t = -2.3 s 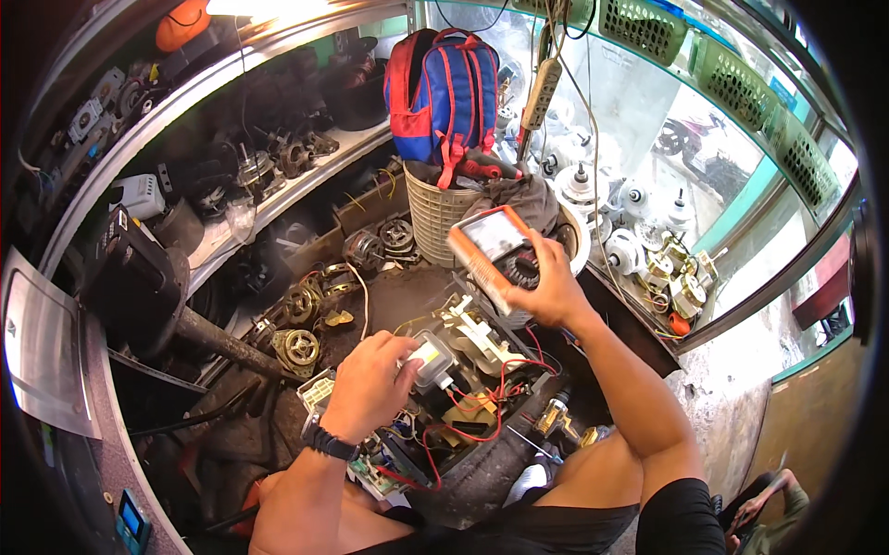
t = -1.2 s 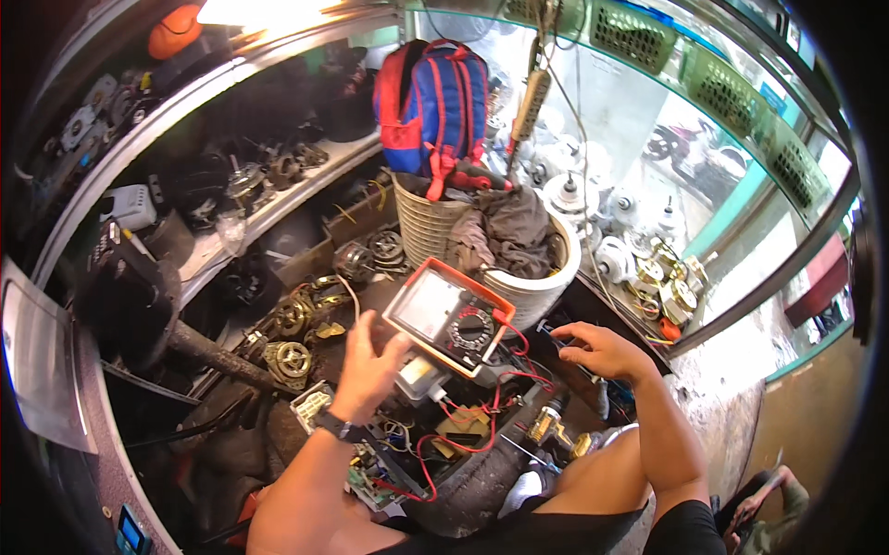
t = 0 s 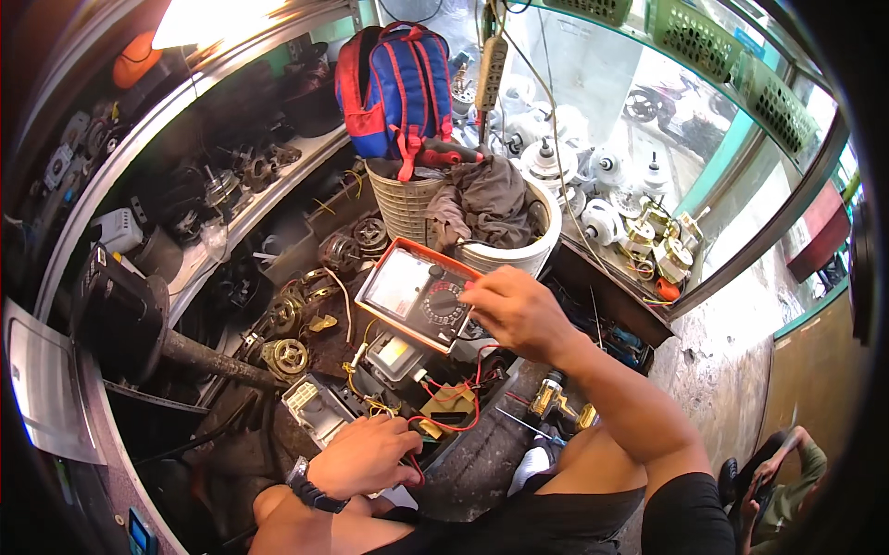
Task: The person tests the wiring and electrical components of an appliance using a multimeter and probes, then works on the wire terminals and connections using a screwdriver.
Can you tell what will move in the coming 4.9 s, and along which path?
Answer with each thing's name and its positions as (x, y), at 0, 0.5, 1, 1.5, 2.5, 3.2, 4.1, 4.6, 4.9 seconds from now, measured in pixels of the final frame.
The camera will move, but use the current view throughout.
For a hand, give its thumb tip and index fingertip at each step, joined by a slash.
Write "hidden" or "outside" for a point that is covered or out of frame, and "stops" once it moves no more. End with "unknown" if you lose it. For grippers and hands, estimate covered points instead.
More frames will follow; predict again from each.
red test probe: (414, 463) (392, 468) (370, 473) (398, 482) hidden hidden hidden hidden (431, 522)
black test probe: hidden hidden hidden hidden hidden (491, 351) (534, 301) (569, 325) (601, 347)
left hand: (413, 475)/(412, 450) (396, 479)/(393, 473) (369, 462)/(368, 455) (383, 491)/(384, 481) outside outside (476, 536)/(486, 531) (474, 552)/(489, 543) (430, 518)/(438, 505)
right hand: (476, 310)/(473, 298) (462, 297)/(447, 299) (487, 289)/(474, 269) (563, 366)/(563, 353) (516, 385)/(524, 385) (492, 363)/(490, 348) (534, 317)/(537, 315) (588, 317)/(586, 281) (602, 365)/(603, 339)

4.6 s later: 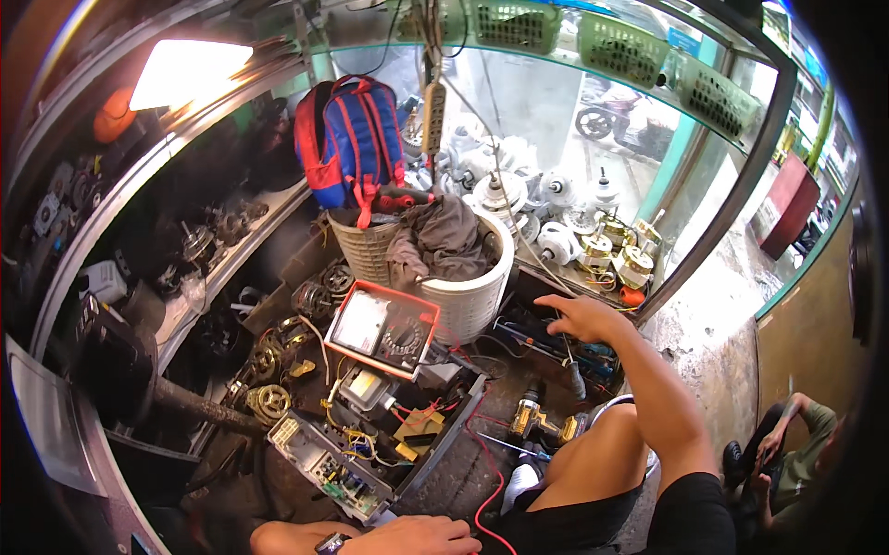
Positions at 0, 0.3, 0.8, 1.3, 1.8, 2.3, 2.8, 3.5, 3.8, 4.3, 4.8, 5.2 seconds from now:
red test probe: hidden (415, 531) (431, 489) (442, 489) (435, 473) (402, 452) (403, 442) (426, 453) (424, 455) (424, 455) (422, 455) (410, 452)
black test probe: (537, 344) (567, 359) (558, 394) (562, 392) (573, 387) (539, 372) (510, 402) (502, 419) (496, 420) (494, 422) (491, 421) (488, 416)
left hand: outside/(475, 551) (413, 529)/(419, 515) (428, 486)/(437, 469) (440, 484)/(452, 466) (420, 459)/(429, 448) (421, 447)/(411, 435) (427, 442)/(424, 422) (446, 453)/(450, 434) (444, 456)/(445, 436) (446, 458)/(445, 438) (445, 456)/(445, 438) (437, 450)/(438, 434)
right hand: (553, 334)/(547, 300) (569, 376)/(569, 352) (562, 404)/(551, 393) (553, 403)/(541, 391) (568, 401)/(549, 391) (549, 393)/(534, 382) (509, 418)/(504, 409) (501, 434)/(485, 433) (496, 434)/(478, 433) (489, 437)/(475, 435) (490, 434)/(473, 432) (489, 424)/(476, 419)

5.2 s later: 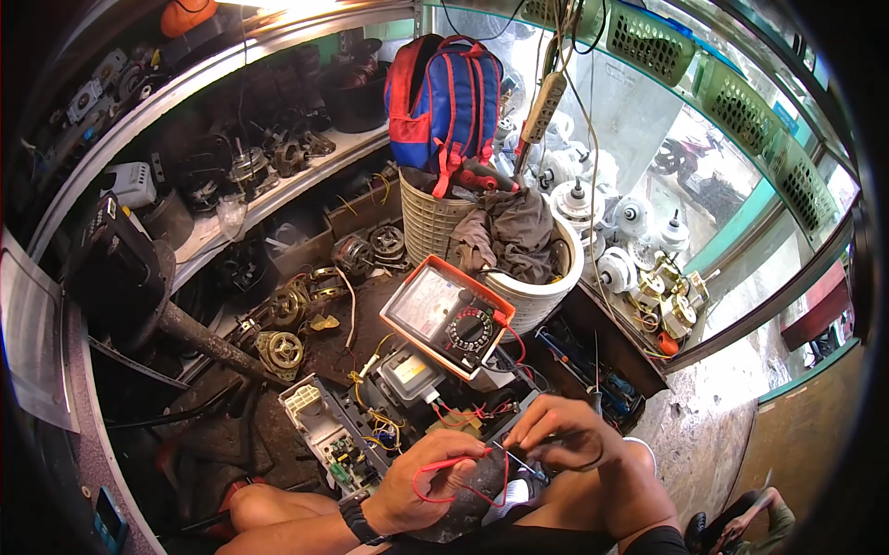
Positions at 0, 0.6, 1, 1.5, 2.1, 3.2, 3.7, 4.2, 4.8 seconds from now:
red test probe: (449, 462) (468, 488) (467, 489) (467, 489) (445, 447) (462, 464) (459, 470) (449, 493) (427, 479)
black test probe: (539, 440) (499, 323) (498, 330) (493, 331) (532, 452) (546, 450) (539, 453) (526, 464) (519, 464)
left hand: (478, 466)/(483, 449) (486, 491)/(495, 478) (483, 488)/(495, 479) (483, 488)/(494, 481) (464, 452)/(471, 437) (483, 466)/(490, 450) (484, 470)/(487, 449) (471, 471)/(480, 455) (465, 463)/(464, 450)
right hand: (536, 448)/(527, 442) (478, 336)/(482, 314) (474, 335)/(487, 319) (471, 335)/(483, 319) (518, 463)/(516, 449) (527, 462)/(527, 451) (519, 463)/(518, 450) (496, 472)/(500, 458) (510, 477)/(503, 448)

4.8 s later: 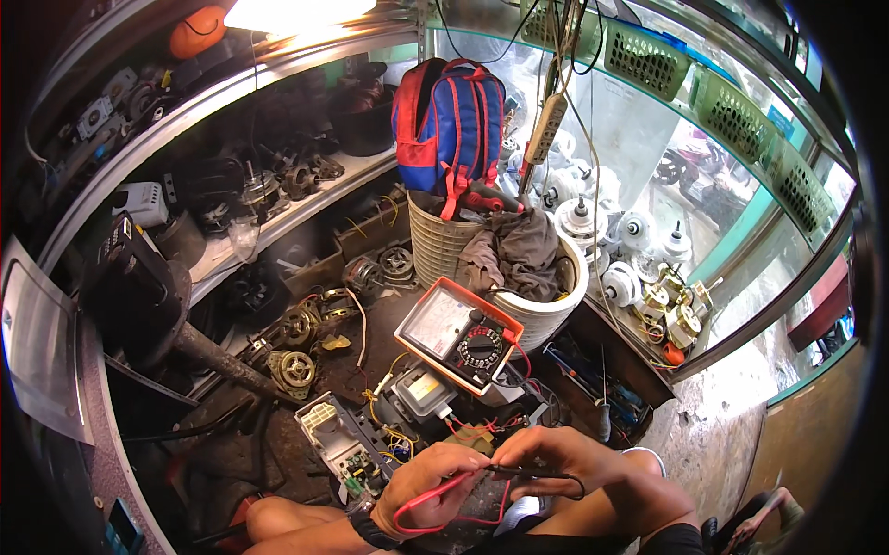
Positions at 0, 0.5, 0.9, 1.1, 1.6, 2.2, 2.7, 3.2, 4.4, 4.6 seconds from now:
red test probe: (440, 488) (442, 485) (445, 489) (445, 490) (446, 491) (448, 490) (446, 491) (446, 490) (471, 490) (476, 495)
black test probe: (528, 472) (534, 472) (534, 475) (532, 476) (532, 473) (533, 472) (533, 472) (533, 472) (555, 477) (558, 475)
left hand: (476, 473)/(475, 460) (482, 478)/(477, 465) (482, 483)/(485, 468) (484, 481)/(484, 471) (483, 482)/(479, 473) (486, 481)/(480, 472) (483, 484)/(486, 469) (486, 481)/(481, 472) (500, 482)/(503, 472) (503, 489)/(509, 477)
right hand: (520, 484)/(513, 457) (481, 320)/(485, 308) (477, 319)/(484, 308) (477, 319)/(483, 309) (479, 319)/(483, 307) (478, 321)/(483, 308) (477, 320)/(483, 308) (477, 322)/(483, 303) (530, 485)/(532, 477) (538, 486)/(534, 477)

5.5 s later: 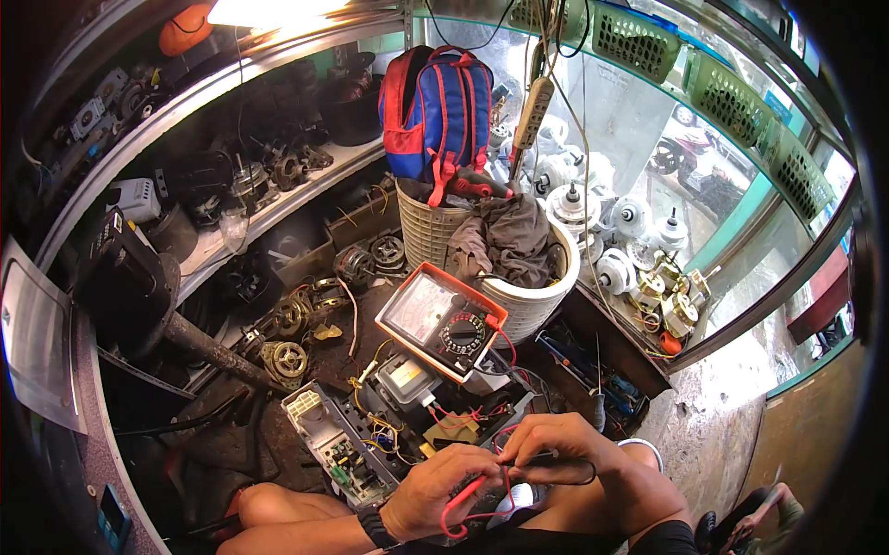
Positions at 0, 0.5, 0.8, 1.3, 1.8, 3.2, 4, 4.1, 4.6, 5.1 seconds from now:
red test probe: (467, 491) (465, 485) (462, 487) (447, 480) (436, 440) hidden (455, 435) stops
black test probe: (542, 462) (544, 462) (543, 462) (555, 447) (557, 399) (538, 391) stops
left hand: (495, 482)/(495, 467) (498, 482)/(497, 467) (495, 482)/(494, 468) (472, 465)/(478, 451) (450, 444)/(447, 431) unknown
right hand: (518, 477)/(522, 467) (524, 477)/(521, 468) (523, 477)/(520, 468) (542, 460)/(543, 449) (552, 408)/(552, 392) (524, 403)/(518, 394) stops

